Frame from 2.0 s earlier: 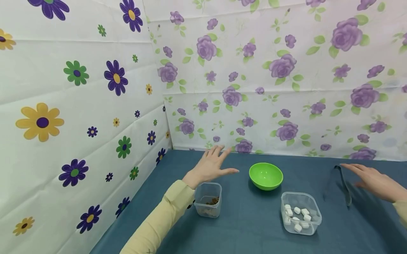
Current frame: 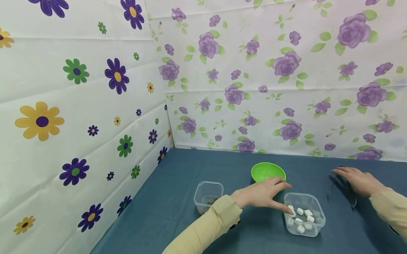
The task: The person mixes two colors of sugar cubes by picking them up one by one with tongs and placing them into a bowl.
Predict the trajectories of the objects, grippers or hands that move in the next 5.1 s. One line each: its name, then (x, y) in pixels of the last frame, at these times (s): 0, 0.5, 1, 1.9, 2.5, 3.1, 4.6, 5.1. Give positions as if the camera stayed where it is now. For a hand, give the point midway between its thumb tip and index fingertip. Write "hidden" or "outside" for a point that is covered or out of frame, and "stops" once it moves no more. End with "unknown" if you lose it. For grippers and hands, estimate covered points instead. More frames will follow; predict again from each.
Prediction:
metal tongs: (347, 188) (345, 188) (341, 185) (332, 171) (322, 172) (324, 186) (312, 202) (309, 203)
right hand: (336, 175) (335, 181) (343, 185) (331, 177) (321, 174) (323, 185) (319, 206) (317, 204)

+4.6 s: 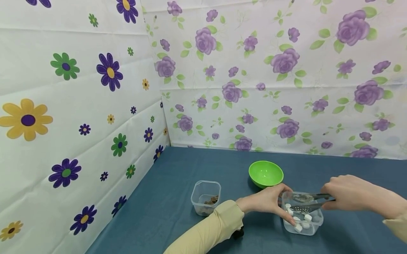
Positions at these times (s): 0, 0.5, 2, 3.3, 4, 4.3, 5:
metal tongs: (310, 202) (308, 203) (317, 200) (306, 170) (286, 172) stops
white sugar cube: hidden hidden (299, 203) (285, 169) (268, 172) (267, 174) (263, 178)
right hand: (317, 205) (315, 203) (323, 200) (306, 173) (287, 175) stops

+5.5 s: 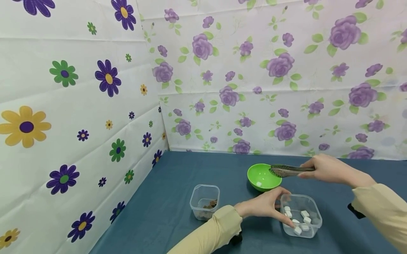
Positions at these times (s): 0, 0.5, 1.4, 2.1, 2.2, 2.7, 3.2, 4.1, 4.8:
metal tongs: (292, 171) (310, 172) (309, 202) (306, 206) (305, 207) (305, 207) (305, 208) (309, 205) (315, 199)
white sugar cube: (289, 214) (289, 214) (289, 214) (289, 214) (289, 214) (289, 214) (289, 213) (291, 209) (293, 202)
right hand: (293, 173) (311, 173) (314, 206) (313, 210) (313, 210) (312, 210) (312, 211) (315, 209) (321, 202)

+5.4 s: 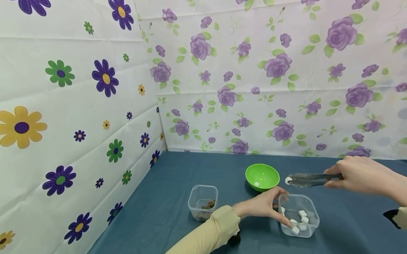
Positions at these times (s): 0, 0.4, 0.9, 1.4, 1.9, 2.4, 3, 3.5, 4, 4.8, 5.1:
metal tongs: (313, 180) (301, 172) (289, 172) (284, 174) (281, 176) (282, 174) (302, 172) (311, 181) (312, 199) (298, 205) (297, 205)
white sugar cube: (288, 181) (277, 173) (270, 173) (268, 176) (265, 178) (261, 185) stops
right hand: (317, 182) (303, 174) (292, 174) (287, 177) (284, 179) (285, 178) (303, 175) (313, 183) (316, 200) (304, 207) (305, 206)

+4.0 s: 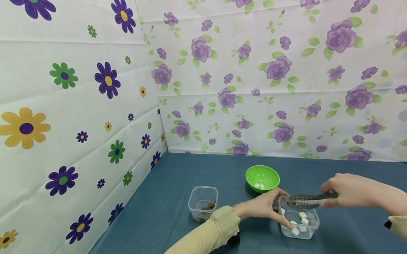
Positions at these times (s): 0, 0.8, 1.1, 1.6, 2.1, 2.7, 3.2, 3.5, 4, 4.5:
metal tongs: (312, 200) (298, 206) (297, 206) (295, 209) (298, 208) (308, 204) (314, 199) (315, 188) (299, 175) (286, 175)
white sugar cube: (283, 211) (283, 211) (283, 211) (283, 210) (284, 210) (290, 204) (293, 199) (292, 187) (279, 174) (271, 174)
right hand: (315, 201) (304, 208) (304, 208) (301, 210) (304, 209) (315, 207) (317, 200) (318, 190) (300, 180) (288, 177)

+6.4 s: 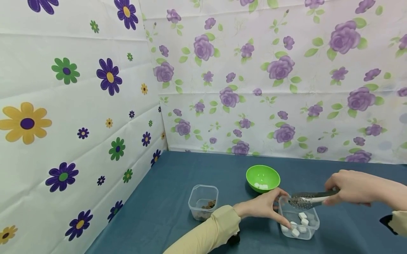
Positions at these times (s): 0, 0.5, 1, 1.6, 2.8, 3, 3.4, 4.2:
metal tongs: (312, 199) (306, 211) (303, 214) (303, 215) (316, 203) (317, 197) (308, 182) (284, 177)
white sugar cube: (293, 224) (293, 224) hidden hidden (295, 204) (295, 198) (288, 181) (269, 177)
right hand: (317, 197) (314, 211) (310, 215) (309, 215) (324, 205) (324, 201) (314, 184) (286, 178)

